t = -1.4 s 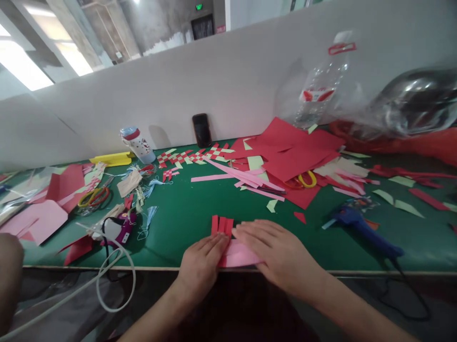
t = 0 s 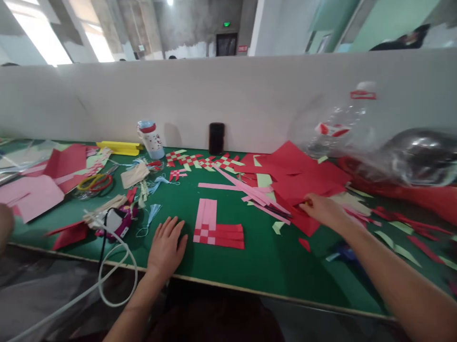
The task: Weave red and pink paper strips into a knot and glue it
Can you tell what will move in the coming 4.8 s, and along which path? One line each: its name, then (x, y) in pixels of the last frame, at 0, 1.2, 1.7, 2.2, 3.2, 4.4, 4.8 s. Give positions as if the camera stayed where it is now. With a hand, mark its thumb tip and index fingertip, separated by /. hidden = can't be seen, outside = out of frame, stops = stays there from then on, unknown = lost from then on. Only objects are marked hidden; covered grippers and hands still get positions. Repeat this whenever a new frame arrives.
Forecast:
woven red and pink paper strips: (214, 229) (214, 229) (214, 229) (214, 229) (216, 233) (210, 198) (208, 194)
large scissors with red and yellow handles: (300, 204) hidden hidden (246, 206) (248, 209) (242, 218) (242, 220)
left hand: (182, 234)/(184, 221) (184, 234)/(187, 222) (183, 235)/(187, 220) (190, 192)/(187, 184) (199, 231)/(197, 227) (207, 193)/(203, 189) (203, 189)/(199, 187)

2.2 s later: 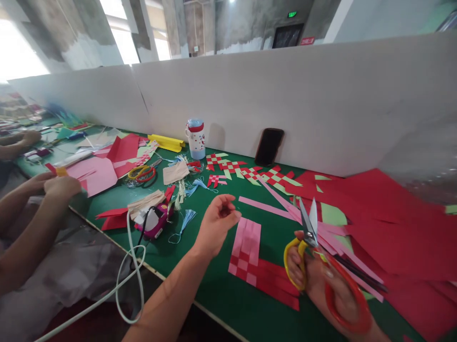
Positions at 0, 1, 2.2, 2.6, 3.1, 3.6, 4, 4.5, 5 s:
woven red and pink paper strips: (253, 265) (258, 274) (258, 226) (257, 221) stops
large scissors with red and yellow handles: (316, 258) (323, 266) (308, 272) (302, 270) (294, 266) (289, 264) (289, 263) stops
left hand: (237, 215)/(233, 203) (235, 262)/(233, 255) (256, 220)/(249, 211) (252, 214)/(245, 209) (257, 215)/(248, 212) (258, 218)/(250, 215) stops
right hand: (321, 258)/(297, 233) (317, 269)/(303, 241) (305, 273)/(285, 247) (296, 279)/(286, 252) (291, 280)/(284, 251) (289, 279)/(283, 249) (289, 276)/(282, 246) stops

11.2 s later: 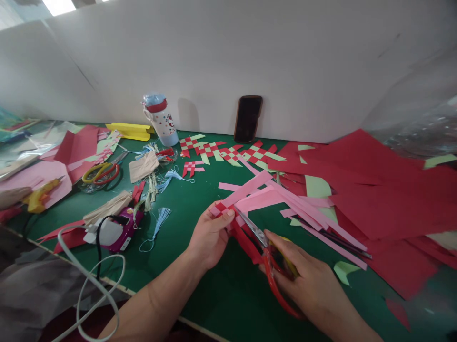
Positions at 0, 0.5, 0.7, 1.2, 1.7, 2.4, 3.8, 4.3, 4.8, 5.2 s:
woven red and pink paper strips: (235, 211) (235, 213) (234, 213) (234, 213) (229, 210) (218, 203) (217, 204) (235, 209) (249, 217) (255, 219)
large scissors with red and yellow handles: (269, 251) (269, 250) (269, 250) (269, 250) (276, 249) (294, 236) (293, 257) stops
short pink paper strip offcuts: hidden hidden hidden hidden (267, 225) (301, 234) (310, 181) (333, 189) (374, 204) (374, 204)
left hand: (237, 209)/(232, 205) (234, 206)/(235, 204) (235, 206)/(235, 204) (235, 205)/(235, 204) (224, 199)/(224, 202) (208, 195)/(206, 191) (208, 196)/(208, 194) (223, 204)/(220, 198) (234, 211)/(231, 203) (248, 224)/(242, 209)
right hand: (272, 259)/(263, 232) (274, 258)/(263, 232) (274, 260)/(262, 232) (274, 259)/(262, 232) (276, 252)/(274, 228) (291, 242)/(298, 218) (313, 191)/(309, 191) (327, 203)/(323, 194) (272, 241)/(268, 216) (289, 226)/(287, 208)

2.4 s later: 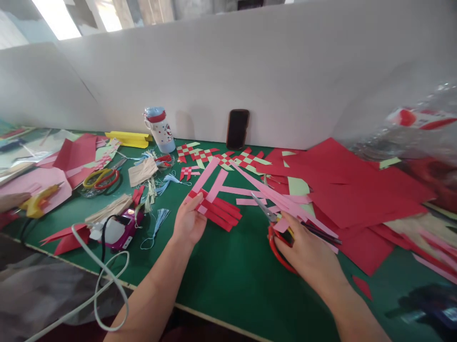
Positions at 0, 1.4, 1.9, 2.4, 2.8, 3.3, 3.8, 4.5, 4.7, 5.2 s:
woven red and pink paper strips: (213, 200) (212, 201) (227, 204) (239, 211) (244, 213) (241, 208) (243, 213) (240, 213) stops
large scissors with red and yellow handles: (276, 225) (275, 241) stops
short pink paper strip offcuts: (283, 224) (290, 180) (306, 186) (328, 194) stops
left hand: (204, 194)/(202, 191) (204, 194)/(204, 193) (217, 200)/(214, 196) (227, 206)/(224, 200) (238, 215)/(234, 205) (237, 214)/(231, 207) (240, 218)/(231, 214) (242, 218)/(234, 212) stops
right hand: (276, 233)/(281, 213) (293, 189)/(290, 190) (301, 197)/(299, 190) (259, 230)/(256, 211) (272, 216)/(271, 203) (287, 209)/(289, 195) (273, 219)/(270, 207) (271, 224)/(270, 223) (271, 229)/(268, 229) (273, 232)/(266, 234)

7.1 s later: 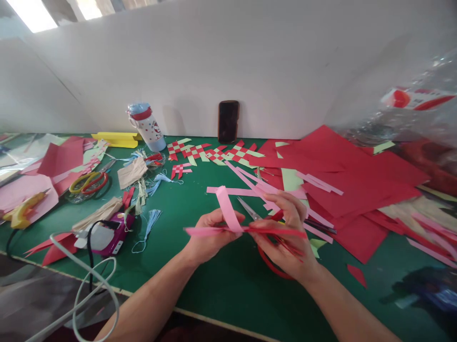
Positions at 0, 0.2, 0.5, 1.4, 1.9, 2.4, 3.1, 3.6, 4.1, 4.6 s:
woven red and pink paper strips: (239, 226) (238, 241) (238, 238) (225, 206) (222, 206) (213, 197) (214, 197) (215, 198) stops
large scissors with red and yellow handles: (266, 234) (266, 234) (266, 234) (266, 234) (269, 240) (284, 242) (260, 259) (251, 249) (243, 245) (241, 244)
left hand: (245, 233)/(242, 225) (241, 232)/(238, 235) (243, 230)/(240, 228) (230, 214)/(222, 206) (226, 211)/(217, 203) (214, 202)/(206, 196) (214, 202)/(206, 194) (217, 203)/(210, 194) stops
right hand: (254, 225)/(251, 227) (256, 227)/(251, 226) (254, 228)/(252, 229) (283, 211)/(280, 204) (277, 244)/(276, 227) (294, 247)/(290, 221) (261, 258)/(258, 227) (254, 253)/(253, 222) (250, 249)/(249, 220) (249, 248)/(248, 221)

